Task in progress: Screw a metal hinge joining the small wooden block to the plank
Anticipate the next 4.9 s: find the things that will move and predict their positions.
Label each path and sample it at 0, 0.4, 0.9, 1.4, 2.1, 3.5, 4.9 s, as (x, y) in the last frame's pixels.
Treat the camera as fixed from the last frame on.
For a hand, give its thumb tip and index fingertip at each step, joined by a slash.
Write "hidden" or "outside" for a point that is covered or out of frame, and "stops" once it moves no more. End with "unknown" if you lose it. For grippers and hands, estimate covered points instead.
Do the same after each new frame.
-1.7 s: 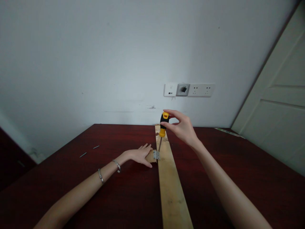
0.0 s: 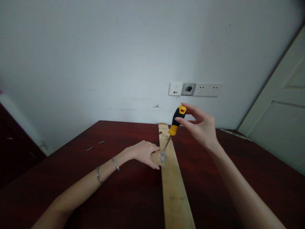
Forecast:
yellow and black screwdriver: (174, 127) (173, 127) (172, 128) (171, 128) (170, 130) (172, 131) (168, 130)
right hand: (177, 118)/(180, 103) (176, 120)/(178, 104) (174, 121)/(177, 104) (174, 121)/(176, 105) (170, 123)/(173, 110) (169, 121)/(177, 112) (168, 126)/(169, 111)

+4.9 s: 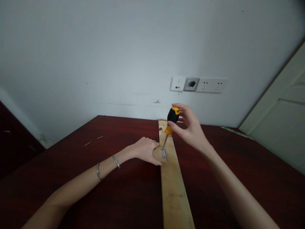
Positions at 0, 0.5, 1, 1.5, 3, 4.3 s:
right hand: (170, 123)/(172, 107) (168, 122)/(173, 106) (169, 122)/(174, 107) (169, 122)/(173, 104) (172, 120)/(180, 100) (174, 119)/(181, 99)

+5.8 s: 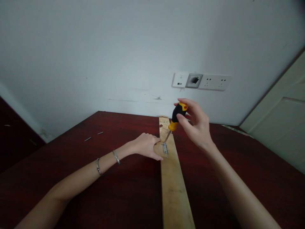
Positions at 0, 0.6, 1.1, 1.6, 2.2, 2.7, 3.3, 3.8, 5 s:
yellow and black screwdriver: (174, 123) (173, 123) (175, 121) (175, 122) (174, 123) (172, 123) (181, 116) (186, 114) (170, 133)
left hand: (163, 161)/(159, 147) (163, 160)/(160, 147) (163, 161)/(160, 145) (164, 162)/(160, 147) (163, 162)/(160, 147) (163, 162)/(159, 148) (162, 160)/(160, 145) (161, 158)/(161, 141) (160, 157)/(161, 140)
right hand: (176, 116)/(177, 102) (174, 116)/(178, 99) (178, 113)/(182, 99) (180, 112)/(180, 99) (172, 118)/(179, 101) (171, 118)/(174, 100) (181, 111)/(191, 90) (188, 109)/(201, 85) (166, 138)/(161, 131)

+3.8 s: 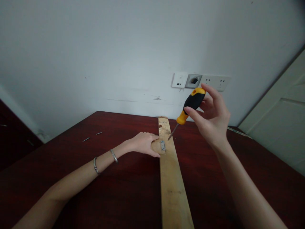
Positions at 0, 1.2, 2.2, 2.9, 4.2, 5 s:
yellow and black screwdriver: (185, 114) (169, 133) (168, 136) stops
right hand: (187, 109)/(200, 85) (165, 139)/(160, 132) (165, 142)/(157, 131) (165, 142)/(157, 132) (164, 141)/(159, 132) (166, 143)/(161, 135)

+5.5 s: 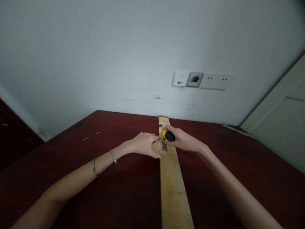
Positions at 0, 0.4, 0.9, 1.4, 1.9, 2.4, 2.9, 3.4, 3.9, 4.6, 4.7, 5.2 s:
yellow and black screwdriver: (170, 136) (169, 135) (170, 134) (173, 131) (177, 128) (178, 129) (174, 129) (171, 131) (185, 124) (188, 124) (188, 123) (192, 131)
small silver screw: hidden hidden hidden hidden hidden hidden (162, 134) (159, 133) (114, 116) (88, 134) (88, 134) (90, 133)
left hand: (161, 159)/(161, 142) (161, 158)/(162, 142) (161, 158)/(162, 141) (161, 159)/(163, 142) (164, 162)/(164, 144) (164, 163)/(163, 140) (161, 137)/(162, 137) (160, 135)/(161, 135) (117, 119)/(118, 120) (90, 134)/(87, 136) (90, 134)/(86, 136) (104, 121)/(104, 121)
right hand: (167, 143)/(162, 134) (165, 141)/(162, 133) (165, 139)/(162, 132) (166, 135)/(165, 126) (169, 132)/(169, 123) (169, 132)/(168, 123) (165, 133)/(166, 122) (161, 133)/(163, 125) (174, 121)/(176, 111) (175, 119)/(176, 114) (176, 120)/(176, 114) (177, 119)/(179, 112)

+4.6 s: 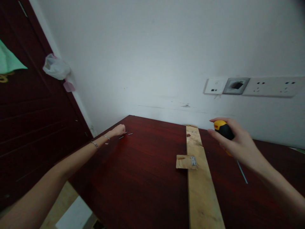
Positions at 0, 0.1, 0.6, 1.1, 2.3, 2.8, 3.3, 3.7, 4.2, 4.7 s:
yellow and black screwdriver: (226, 135) (227, 135) (233, 145) (236, 138) (220, 133) (215, 135) (214, 135) (213, 136) (213, 136) (209, 138)
small wooden block with metal hinge: (186, 162) (186, 162) (186, 162) (188, 161) (187, 155) (188, 155) (188, 156) (188, 156) (190, 158) (190, 159)
left hand: (125, 133)/(122, 134) (124, 133)/(122, 135) (136, 123)/(135, 124) (185, 174)/(189, 157) (187, 168)/(192, 149) (188, 167)/(192, 149) (188, 168)/(193, 149) (189, 168)/(193, 150) (190, 171)/(194, 153) (190, 172)/(195, 154)
right hand: (210, 129)/(211, 123) (210, 130)/(211, 123) (212, 129)/(214, 121) (230, 123)/(230, 114) (223, 125)/(229, 108) (218, 127)/(224, 110) (216, 128)/(222, 111) (212, 128)/(221, 112) (213, 125)/(222, 110) (206, 129)/(214, 112)

